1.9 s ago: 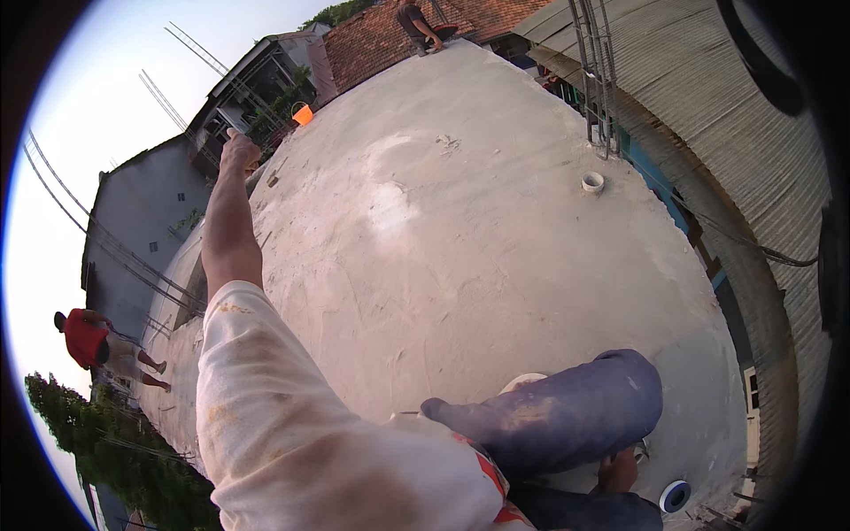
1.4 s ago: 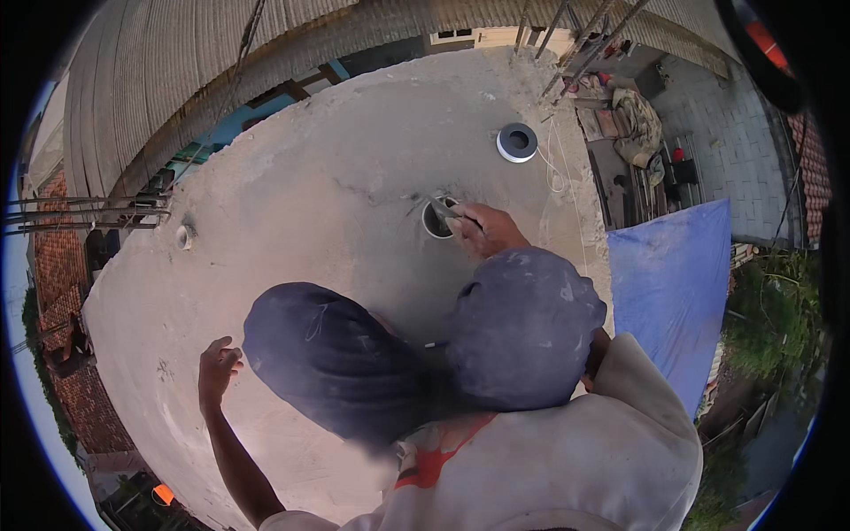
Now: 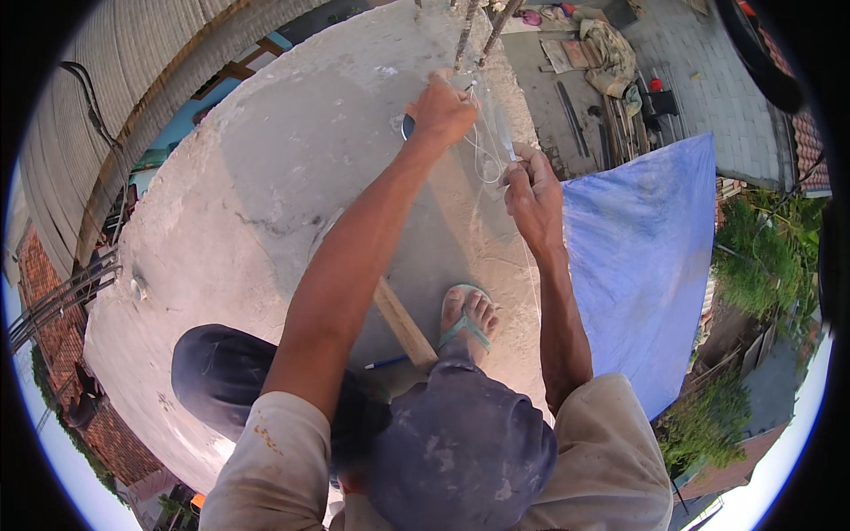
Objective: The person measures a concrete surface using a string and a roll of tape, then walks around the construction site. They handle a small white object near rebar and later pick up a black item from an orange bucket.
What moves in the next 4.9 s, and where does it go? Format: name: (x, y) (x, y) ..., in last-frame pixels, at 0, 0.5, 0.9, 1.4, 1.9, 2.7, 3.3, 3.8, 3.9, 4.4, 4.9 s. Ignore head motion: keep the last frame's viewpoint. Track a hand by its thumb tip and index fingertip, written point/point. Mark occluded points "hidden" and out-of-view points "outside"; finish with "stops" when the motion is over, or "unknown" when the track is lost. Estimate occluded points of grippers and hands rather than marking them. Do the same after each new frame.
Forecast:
spool of white string: (408, 127) (408, 127) (408, 127) (408, 127) (408, 127) (408, 127) (424, 130) (248, 181) (228, 197) (198, 256) (192, 271)
thin white string: (486, 143) (453, 94) (451, 92) (451, 95) (447, 98) (386, 147) (259, 181) (240, 245) (239, 251) (231, 291) (223, 235)
small knife: (507, 149) (470, 113) (450, 113) (441, 114) (438, 109) (425, 248) stops
left hand: (471, 105)/(448, 79) (437, 101)/(435, 98) (428, 99)/(424, 99) (430, 108)/(429, 105) (421, 107)/(422, 107) (364, 111)/(366, 122) (218, 106)/(217, 117) (229, 150)/(239, 137) (240, 178)/(250, 156) (192, 241)/(215, 215) (187, 257)/(216, 219)
right hand: (514, 165)/(510, 147) (483, 130)/(480, 106) (466, 135)/(460, 110) (458, 139)/(452, 113) (451, 133)/(447, 109) (435, 258)/(439, 242) (440, 153)/(445, 125) (301, 191)/(294, 155) (293, 197)/(278, 165) (267, 257)/(256, 165) (264, 265)/(259, 239)

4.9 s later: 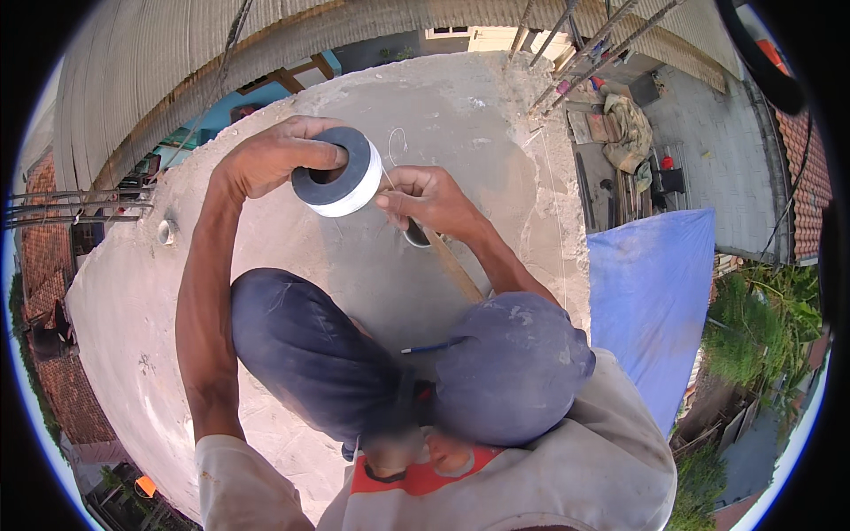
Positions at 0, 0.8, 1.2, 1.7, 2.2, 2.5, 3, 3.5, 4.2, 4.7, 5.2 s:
spool of white string: (336, 171) hidden hidden hidden hidden hidden (299, 305) (299, 305) (299, 305) (299, 305) hidden
thin white string: (393, 149) (421, 226) (348, 268) (379, 223) (345, 251) (335, 251) hidden hidden hidden hidden hidden
wooden-handled hammer: (449, 262) (449, 262) (449, 262) (449, 262) (454, 251) (457, 185) (445, 180) (191, 414) hidden hidden hidden
left hand: (338, 156)/(360, 147) (282, 311)/(275, 288) (322, 273)/(319, 242) (345, 233)/(349, 237) (298, 222)/(304, 224) (294, 228)/(298, 230) (161, 368)/(166, 363) outside unknown
right hand: (382, 202)/(375, 184) (511, 178)/(513, 175) (361, 246)/(363, 241) (417, 220)/(423, 217) (454, 273)/(449, 234) (469, 214)/(461, 170) (507, 244)/(487, 209) outside/(390, 463) (97, 368)/(109, 342) (111, 444)/(116, 433) unknown

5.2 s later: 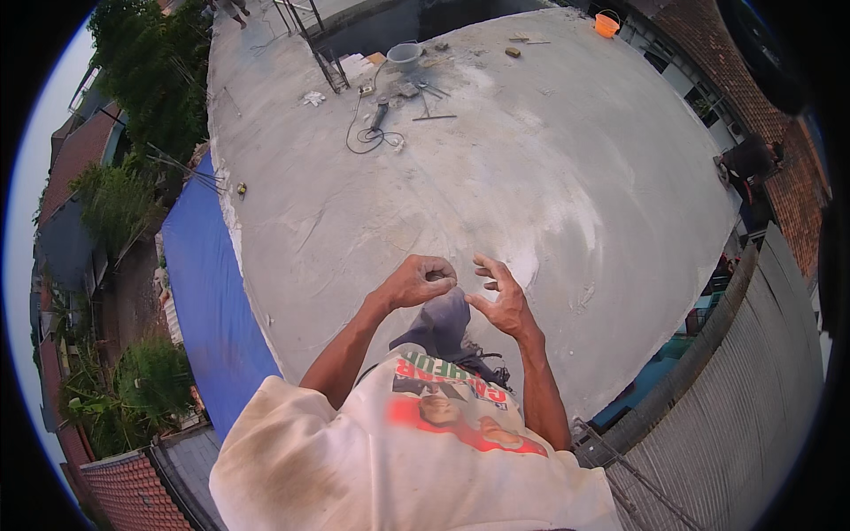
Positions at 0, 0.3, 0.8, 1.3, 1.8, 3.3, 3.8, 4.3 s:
thin white string: hidden (469, 221) (511, 107) (546, 47) outside outside stops
left hand: (449, 281)/(449, 281) (462, 220)/(462, 221) (493, 105)/(492, 111) (540, 45)/(539, 49) (542, 1)/(541, 5) outside stops
right hand: (474, 294)/(481, 262) (476, 228)/(473, 231) (528, 105)/(528, 110) (552, 47)/(550, 50) outside outside stops

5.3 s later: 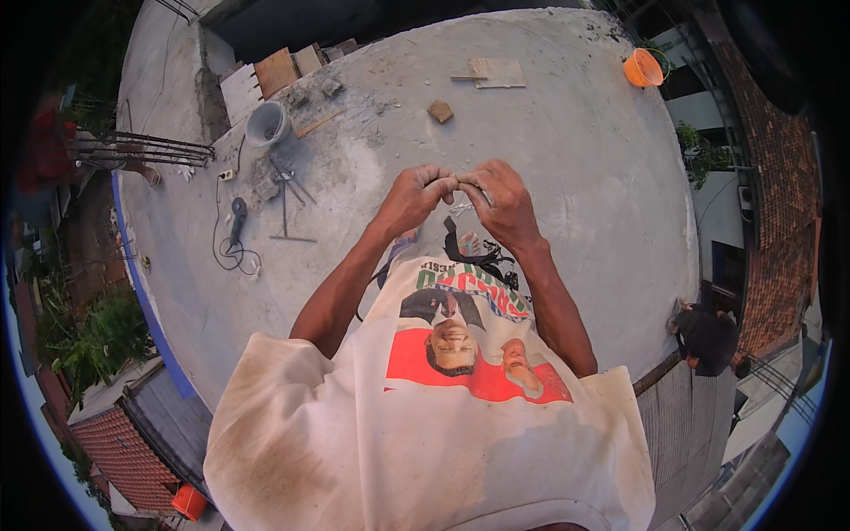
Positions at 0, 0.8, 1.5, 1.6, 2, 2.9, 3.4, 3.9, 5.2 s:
thin white string: (458, 186) (503, 173) (561, 156) (558, 139) (575, 72) (646, 16) hidden hidden (613, 25)
left hand: (455, 182)/(454, 189) (489, 194)/(481, 192) (564, 158)/(558, 159) (562, 139)/(556, 142) (571, 73)/(567, 79) (645, 15)/(643, 17) outside/(643, 1) outside (611, 23)/(610, 26)
right hand: (467, 189)/(469, 182) (527, 162)/(528, 160) (580, 197)/(579, 194) (575, 199)/(573, 197) (591, 183)/(590, 185) (657, 95)/(651, 105) (653, 67)/(647, 73) (654, 40)/(649, 41) (653, 36)/(649, 36)

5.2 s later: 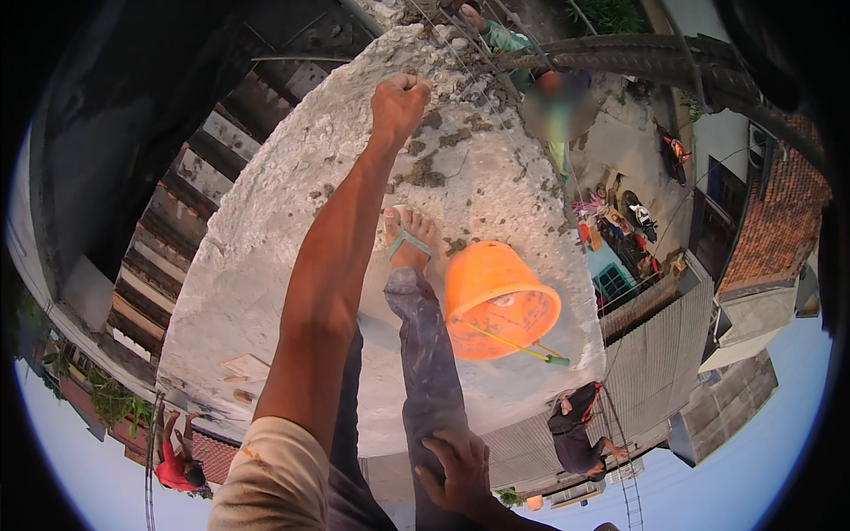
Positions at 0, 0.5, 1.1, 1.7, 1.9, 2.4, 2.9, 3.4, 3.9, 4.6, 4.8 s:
thin white string: (436, 88) (430, 79) (388, 107) (294, 374) (291, 420) (257, 460) (240, 481) (229, 493) (205, 473) (195, 464) (197, 466)
left hand: (424, 85)/(425, 92) (422, 80)/(419, 90) (341, 148)/(340, 156) (288, 407)/(289, 406) (286, 439)/(286, 437) (303, 500)/(300, 498) (272, 509)/(268, 508) (235, 496)/(234, 495) (221, 472)/(220, 471) stops
right hand: (424, 470)/(430, 443) (420, 473)/(427, 445) (426, 467)/(430, 443) (452, 429)/(444, 408) (450, 419)/(436, 394) (313, 498)/(272, 495) (271, 503)/(261, 493) (228, 494)/(225, 488) (189, 478)/(187, 474) (171, 465)/(168, 461) (169, 468)/(166, 464)

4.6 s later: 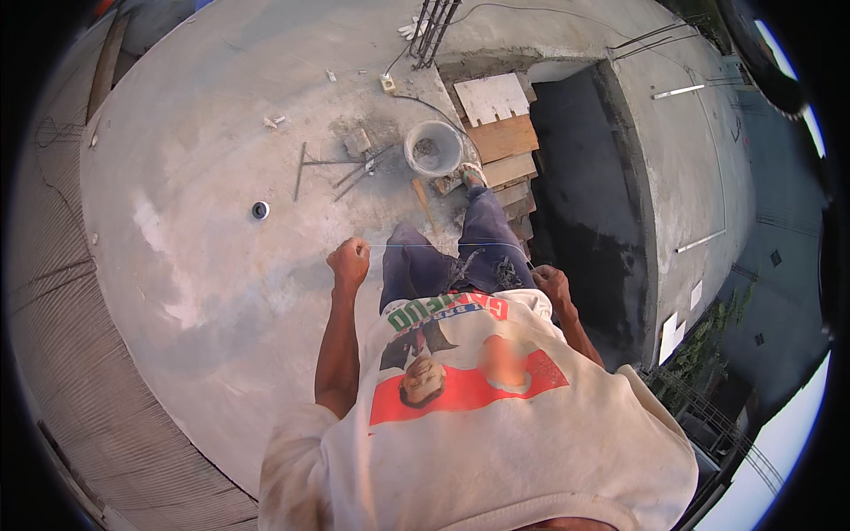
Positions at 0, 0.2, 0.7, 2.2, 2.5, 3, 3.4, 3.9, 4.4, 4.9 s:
thin white string: (445, 243) (445, 251) (451, 251) (383, 104) hidden hidden hidden hidden hidden hidden
left hand: (366, 247)/(365, 246) (374, 255)/(372, 254) (363, 253)/(363, 254) (300, 104)/(297, 105) (261, 120)/(259, 119) (210, 239)/(209, 245) (233, 78)/(233, 84) outside (373, 70)/(379, 69) (391, 81)/(389, 81)
right hand: (533, 275)/(534, 274) (541, 279)/(543, 280) (537, 262)/(538, 262) (462, 123)/(466, 126) (391, 112)/(397, 111) (360, 133)/(361, 134) (338, 98)/(346, 105) (326, 53)/(324, 59) (368, 88)/(381, 91) (380, 91)/(392, 88)

